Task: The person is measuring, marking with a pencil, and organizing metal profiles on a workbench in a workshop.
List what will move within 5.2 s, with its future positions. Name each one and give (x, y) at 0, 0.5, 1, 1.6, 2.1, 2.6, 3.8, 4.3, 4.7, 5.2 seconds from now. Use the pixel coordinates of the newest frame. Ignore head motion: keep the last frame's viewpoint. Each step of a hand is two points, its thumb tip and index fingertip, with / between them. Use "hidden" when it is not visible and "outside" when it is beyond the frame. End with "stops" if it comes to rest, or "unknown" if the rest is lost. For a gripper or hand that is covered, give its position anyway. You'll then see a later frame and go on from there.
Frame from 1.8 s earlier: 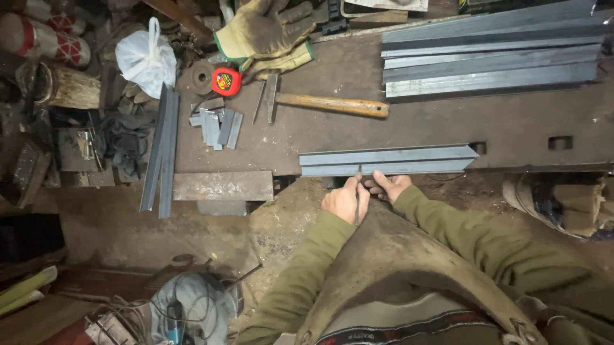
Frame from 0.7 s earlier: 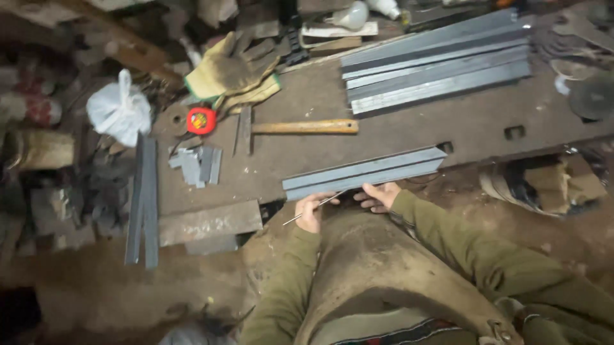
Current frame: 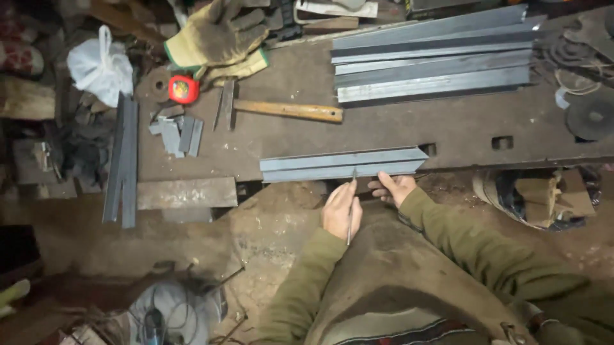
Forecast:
thin metal scriber pencil: (351, 209) (356, 208) (356, 207) (358, 202) (342, 202) hidden (280, 212) (174, 189) hidden hidden
grey mitred steel angle profile: (342, 172) (339, 175) (339, 175) (339, 176) (340, 175) (340, 186) (416, 40) (441, 29) stops
grey mitred steel angle profile: (129, 164) (129, 164) (129, 164) (129, 164) (129, 164) (129, 164) (129, 164) (129, 164) (119, 168) (167, 200)
left hand: (355, 199)/(354, 182) (359, 200)/(356, 182) (360, 200)/(356, 182) (362, 192)/(359, 182) (350, 188)/(352, 187) (312, 182)/(310, 201) (295, 210)/(294, 206) (184, 193)/(169, 192) (160, 175)/(149, 174) (205, 201)/(203, 200)
right hand: (382, 173)/(375, 178) (378, 176)/(372, 180) (376, 175)/(371, 179) (374, 176)/(367, 181) (375, 177)/(368, 181) (373, 192)/(366, 190) (439, 51)/(439, 35) unknown

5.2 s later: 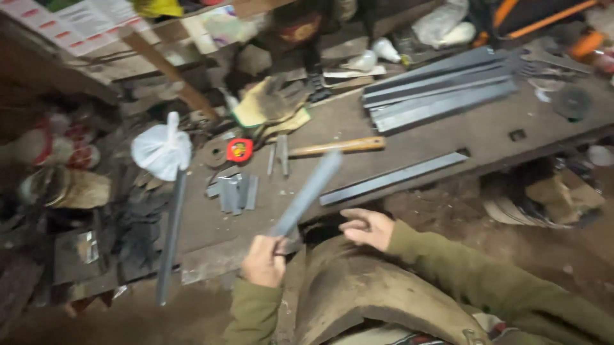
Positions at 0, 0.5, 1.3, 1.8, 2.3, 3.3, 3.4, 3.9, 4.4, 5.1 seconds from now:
thin metal scriber pencil: hidden hidden (326, 229) (329, 229) (329, 230) (331, 231) (331, 231) (331, 237) (338, 254) (359, 240)
grey mitred steel angle profile: (300, 205) (433, 210) (404, 197) (399, 193) (398, 195) (399, 196) (399, 196) (401, 192) (403, 193) (406, 194)
left hand: (280, 242)/(278, 241) (392, 252)/(380, 246) (344, 226)/(344, 231) (345, 223)/(346, 226) (345, 224)/(346, 228) (346, 223)/(348, 228) (346, 223)/(347, 229) (335, 230)/(346, 233) (342, 242)/(347, 241) (361, 230)/(353, 216)
right hand: (353, 232)/(346, 217) (430, 211)/(420, 216) (421, 199)/(418, 202) (416, 199)/(414, 204) (410, 200)/(410, 208) (405, 203)/(403, 209) (405, 203)/(402, 210) (390, 206)/(387, 213) stops

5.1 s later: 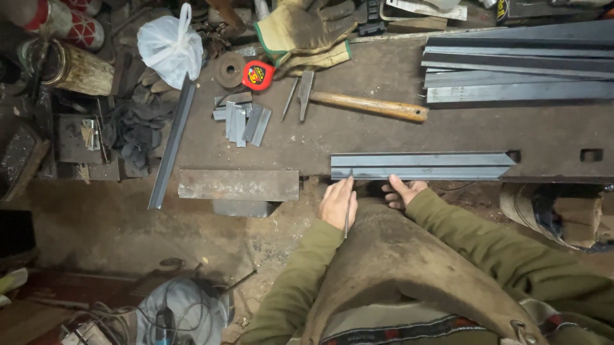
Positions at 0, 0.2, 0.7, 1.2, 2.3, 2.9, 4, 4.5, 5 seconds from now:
thin metal scriber pencil: (348, 204) (348, 203) (348, 202) (350, 201) (353, 196) (346, 202) (389, 204) (389, 203) (389, 199)
grey mitred steel angle profile: (419, 173) (420, 173) (420, 172) (422, 171) (421, 175) (418, 174) (408, 171) stops
left hand: (354, 194)/(351, 177) (354, 193)/(351, 176) (353, 193)/(351, 177) (355, 191)/(353, 175) (357, 187)/(355, 177) (352, 188)/(354, 178) (393, 193)/(392, 175) (394, 193)/(393, 174) (394, 189)/(389, 175)

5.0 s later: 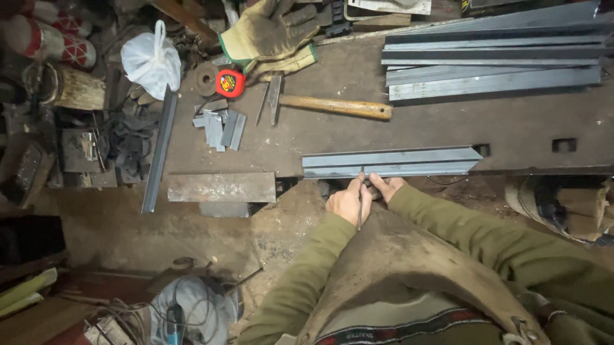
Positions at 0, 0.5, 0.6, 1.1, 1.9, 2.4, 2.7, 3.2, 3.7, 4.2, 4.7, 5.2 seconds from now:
thin metal scriber pencil: (362, 198) (360, 198) (361, 198) (334, 200) (411, 218) (425, 212) (425, 212) (424, 210) (429, 207) (428, 206) (368, 210) (349, 196)
grey mitred steel angle profile: (390, 170) (388, 170) (389, 170) (388, 173) (391, 176) (392, 178) (392, 178) (391, 176) (393, 178) (393, 178) (395, 180) (393, 192)
left hand: (365, 188)/(362, 175) (366, 189)/(363, 177) (366, 189)/(364, 178) (340, 192)/(356, 184) (413, 205)/(414, 187) (429, 202)/(426, 184) (429, 202)/(425, 183) (428, 199)/(425, 181) (435, 196)/(427, 182) (435, 197)/(428, 187) (360, 192)/(374, 198) (368, 190)/(362, 212)
right hand: (372, 175)/(366, 185) (370, 176)/(365, 183) (371, 175)/(364, 183) (371, 179)/(366, 185) (428, 179)/(422, 183) (429, 183)/(423, 187) (429, 182)/(425, 186) (428, 181)/(422, 188) (429, 182)/(420, 185) (428, 183)/(419, 190) (431, 184)/(427, 185) (446, 242)/(449, 220)

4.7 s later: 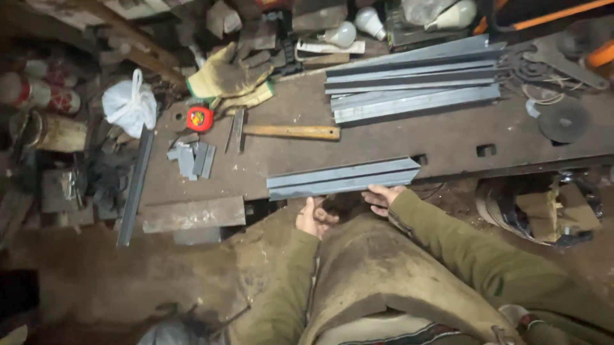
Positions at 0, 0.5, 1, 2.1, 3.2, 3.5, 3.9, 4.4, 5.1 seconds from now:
thin metal scriber pencil: (318, 215) (293, 200) (313, 183) hidden hidden (294, 188) (282, 175) (289, 184) (289, 184)
grey mitred steel angle profile: (343, 186) (333, 195) (424, 125) (422, 18) stops
grey mitred steel angle profile: (135, 187) (135, 187) (135, 187) (162, 162) (362, 187) (361, 163) stops
left hand: (309, 198)/(322, 203) (309, 193)/(307, 214) (326, 187)/(336, 187) (161, 179)/(154, 178) (323, 202)/(320, 194) (315, 194)/(315, 194) (300, 177)/(305, 185) stops
right hand: (372, 186)/(371, 187) (376, 230)/(380, 211) (423, 137)/(417, 114) (397, 111)/(401, 99) (383, 175)/(368, 180) (391, 153)/(381, 158) (381, 156)/(378, 163) (394, 155)/(389, 162) (393, 154)/(390, 161)

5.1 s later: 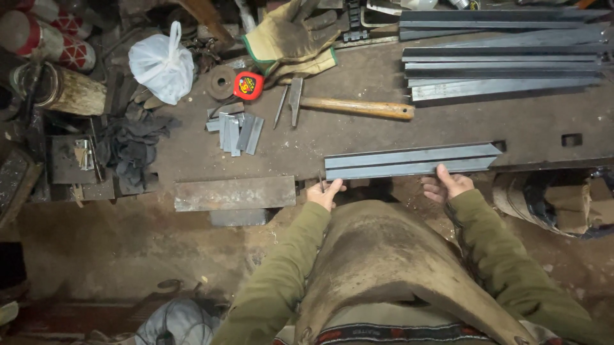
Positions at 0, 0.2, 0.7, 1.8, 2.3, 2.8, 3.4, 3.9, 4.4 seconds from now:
thin metal scriber pencil: (321, 184) (321, 182) hidden (323, 225) (339, 214) (345, 206) (346, 207) (348, 203) (348, 202)
left hand: (339, 180)/(339, 183) (341, 179)/(341, 182) (333, 181)/(333, 183) (316, 199)/(329, 209) (343, 200)/(342, 187) (350, 196)/(347, 180) (351, 195)/(347, 180) (351, 191)/(348, 179) (352, 190)/(349, 181)
right hand: (443, 166)/(434, 172) (444, 167)/(435, 173) (434, 170)/(425, 177) (391, 176)/(386, 183) (388, 178)/(385, 184) stops

